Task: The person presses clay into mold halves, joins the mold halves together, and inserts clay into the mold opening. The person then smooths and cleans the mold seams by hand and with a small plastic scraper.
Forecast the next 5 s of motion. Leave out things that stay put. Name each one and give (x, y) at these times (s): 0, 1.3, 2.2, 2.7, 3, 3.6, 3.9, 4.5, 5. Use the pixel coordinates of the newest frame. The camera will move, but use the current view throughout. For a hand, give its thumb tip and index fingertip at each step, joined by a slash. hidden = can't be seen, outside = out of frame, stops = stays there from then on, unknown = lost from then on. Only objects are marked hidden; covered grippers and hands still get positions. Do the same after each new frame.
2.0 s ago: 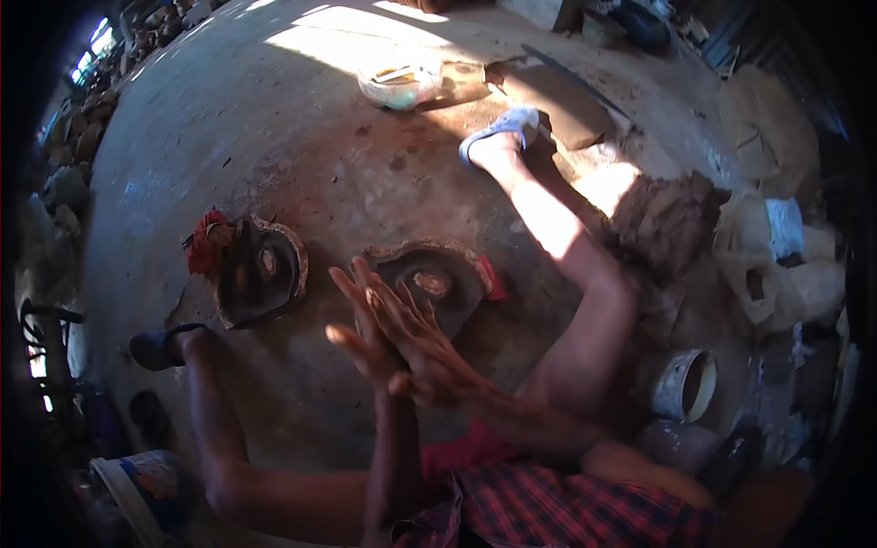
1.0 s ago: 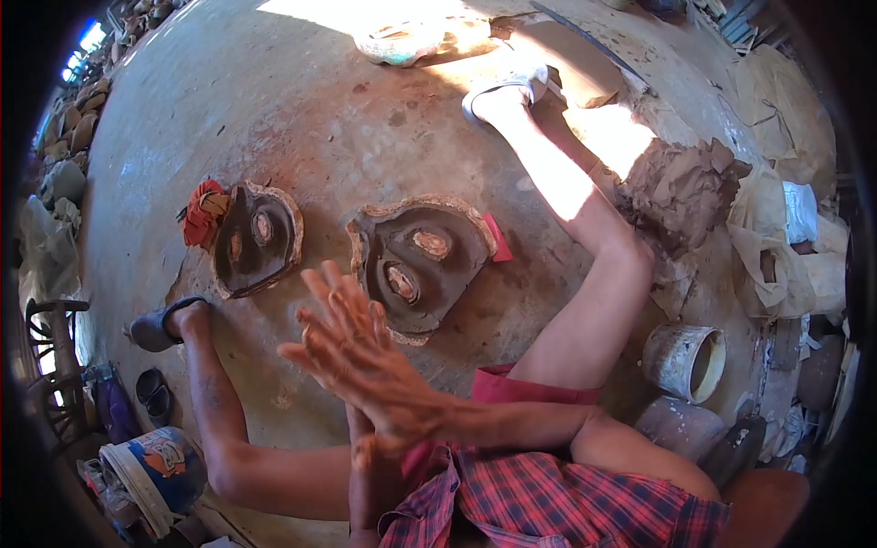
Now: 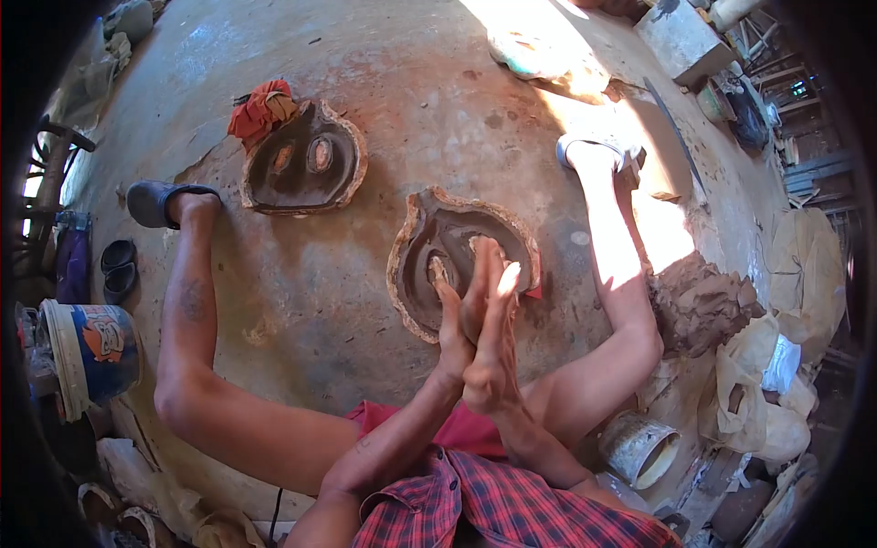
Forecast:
rolled clay coil: (469, 318) (471, 283) (458, 262) (459, 249) (456, 239) hidden hidden hidden hidden
left hand: (437, 308)/(489, 243) (459, 297)/(447, 286) (447, 264)/(440, 248) (444, 247)/(445, 230) (443, 240)/(444, 223) (446, 235)/(445, 216) (446, 231)/(444, 212) (431, 231)/(417, 194) (464, 265)/(428, 215)
right hand: (458, 344)/(517, 269) (499, 279)/(509, 249) (479, 277)/(496, 245) (471, 268)/(497, 234) (466, 263)/(490, 239) (459, 254)/(488, 236) (458, 248)/(490, 235) (457, 218)/(482, 196) (444, 204)/(443, 188)

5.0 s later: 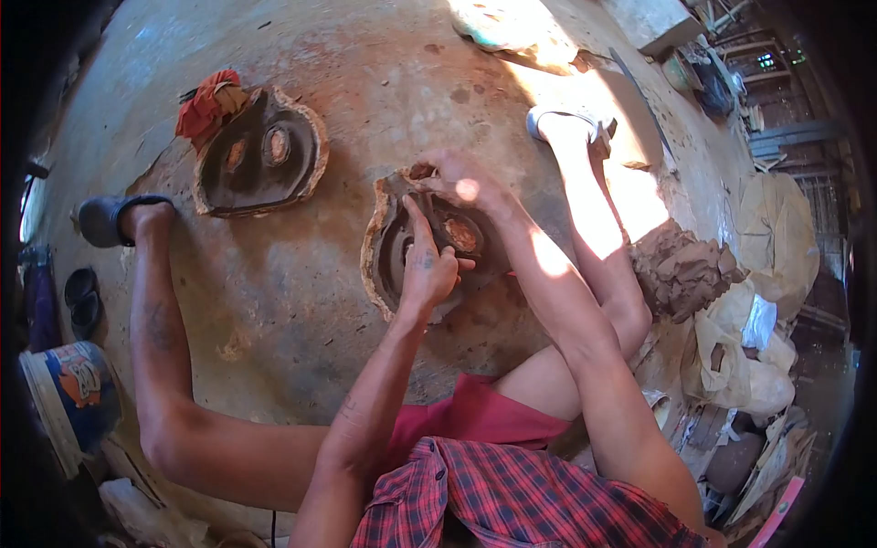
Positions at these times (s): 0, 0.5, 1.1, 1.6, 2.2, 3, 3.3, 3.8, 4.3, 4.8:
left hand: (445, 252)/(401, 201) (453, 254)/(411, 206) (432, 251)/(419, 192) (427, 239)/(443, 176) (402, 208)/(394, 167) (367, 231)/(358, 205) (367, 235)/(361, 213) stops
right hand: (417, 188)/(414, 171) (437, 184)/(431, 173) (454, 192)/(462, 182) (470, 209)/(480, 202) (470, 225)/(457, 203) (483, 218)/(463, 202) (490, 224)/(475, 209) (490, 246)/(482, 231) (480, 259)/(484, 252) (512, 240)/(520, 241)

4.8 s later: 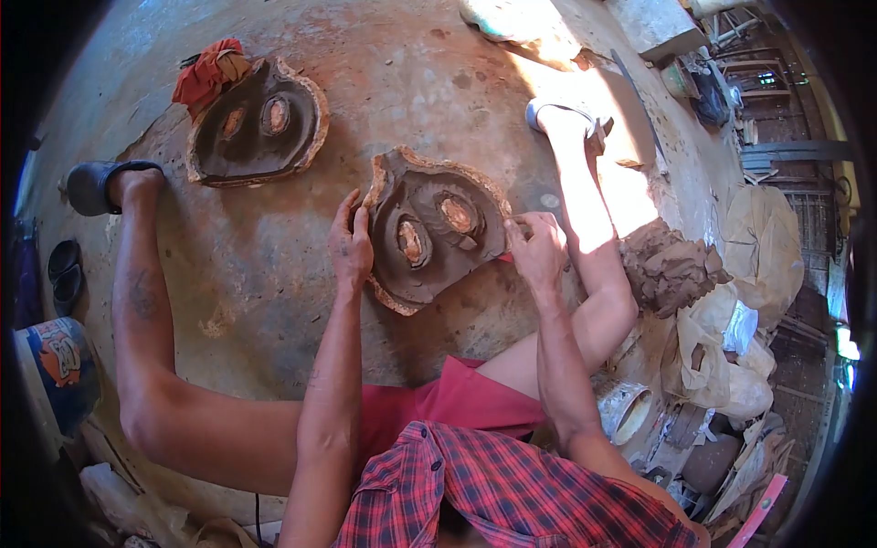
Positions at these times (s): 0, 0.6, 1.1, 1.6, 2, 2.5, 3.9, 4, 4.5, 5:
left hand: (360, 209)/(355, 191) (360, 207)/(356, 192) (362, 207)/(356, 189) (363, 208)/(355, 187) (365, 194)/(360, 171) stops
right hand: (508, 223)/(516, 225) (489, 234)/(502, 208) (469, 245)/(505, 190) (484, 200)/(458, 179) (493, 197)/(446, 184) (491, 257)/(477, 229) (446, 229)/(424, 205) (461, 241)/(434, 221) (470, 240)/(497, 232) (445, 250)/(488, 234)

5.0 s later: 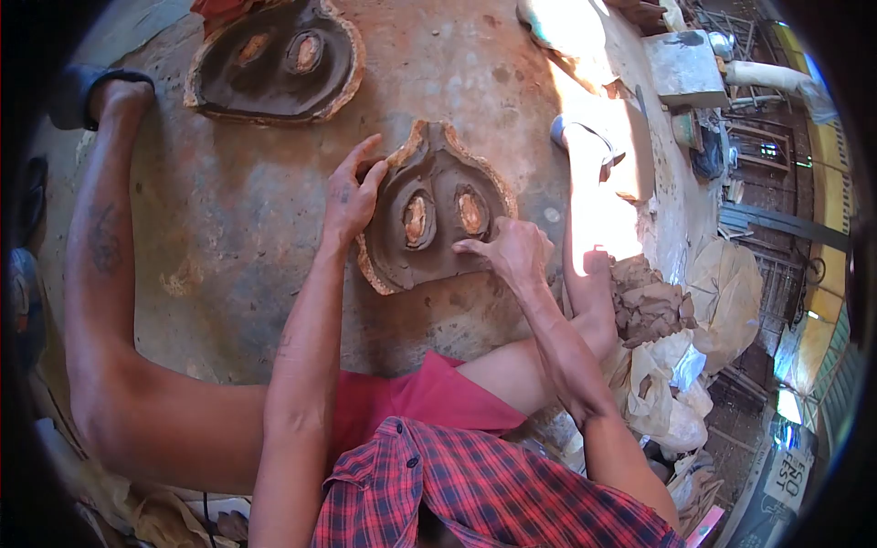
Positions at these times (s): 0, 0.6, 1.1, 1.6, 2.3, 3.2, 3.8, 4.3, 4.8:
clay-lined plaster mold half: (440, 215) (441, 213) (440, 213) (439, 215) (438, 213) (434, 210) (432, 207) (426, 203) (409, 189)
left hand: (383, 158)/(377, 133) (383, 163)/(378, 137) (384, 163)/(378, 138) (383, 164)/(377, 137) (384, 166)/(380, 150) (391, 149)/(392, 131) (348, 195)/(327, 178) (363, 212)/(340, 199) (361, 230)/(305, 211)
right hand: (455, 245)/(498, 238) (472, 249)/(513, 233) (481, 255)/(513, 210) (438, 169)/(435, 124) (436, 136)/(441, 122) (639, 231)/(638, 220) (675, 312)/(688, 315) (691, 272)/(716, 269) (484, 119)/(488, 114)

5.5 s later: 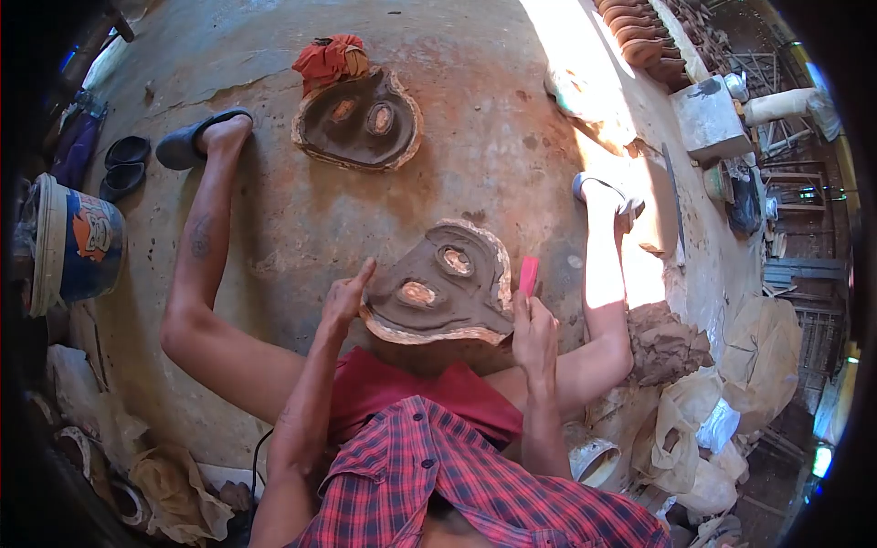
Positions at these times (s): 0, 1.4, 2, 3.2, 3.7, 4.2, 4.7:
clay-lined plaster mold half: (441, 285) (404, 241) (404, 241) (404, 243) (405, 239) (404, 249) (409, 246)
clay-lined plaster mold half: (359, 121) (360, 128) (398, 155) (404, 210) stops
left hand: (372, 263)/(372, 287) (309, 92)/(293, 110) (316, 146)/(341, 142) (307, 206)/(343, 191) (308, 205)/(346, 191) (377, 254)/(352, 191) (381, 263)/(352, 191)
right hand: (517, 292)/(520, 308) (405, 101)/(414, 113) (472, 126)/(456, 144) (496, 200)/(457, 192) (495, 195)/(459, 184) (494, 215)/(459, 195) (480, 227)/(461, 191)

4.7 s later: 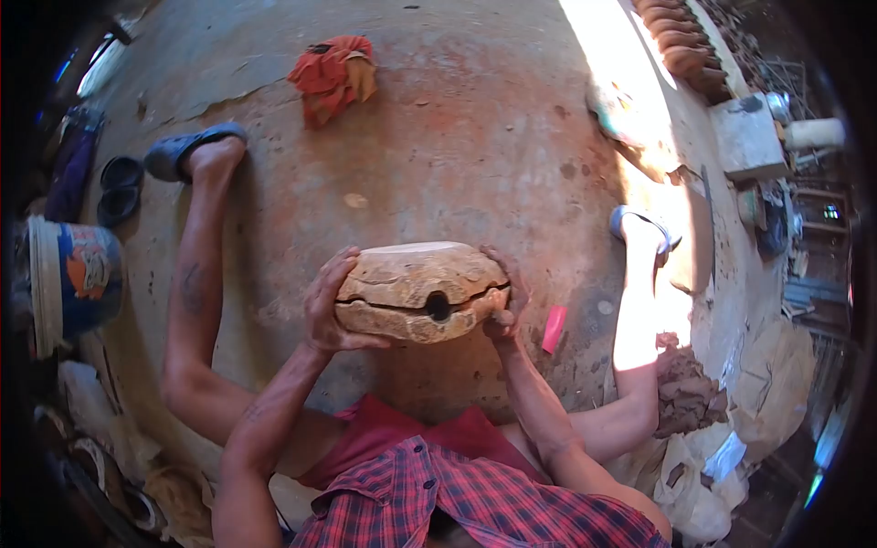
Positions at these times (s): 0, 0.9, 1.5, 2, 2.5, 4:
clay-lined plaster mold half: (423, 319) (425, 317) (445, 368) (445, 336) hidden hidden
clay-lined plaster mold half: (422, 273) (428, 273) (460, 304) (461, 274) (459, 281) (464, 282)
left hand: (391, 342)/(355, 258) (390, 344)/(349, 261) (432, 272)/(412, 243) (440, 226)/(407, 232) (431, 230)/(400, 244) (410, 220)/(396, 227)
right hand: (507, 315)/(488, 251) (527, 292)/(490, 252) (555, 278)/(522, 301) (531, 232)/(521, 263) (499, 167)/(484, 202) (413, 263)/(416, 298)

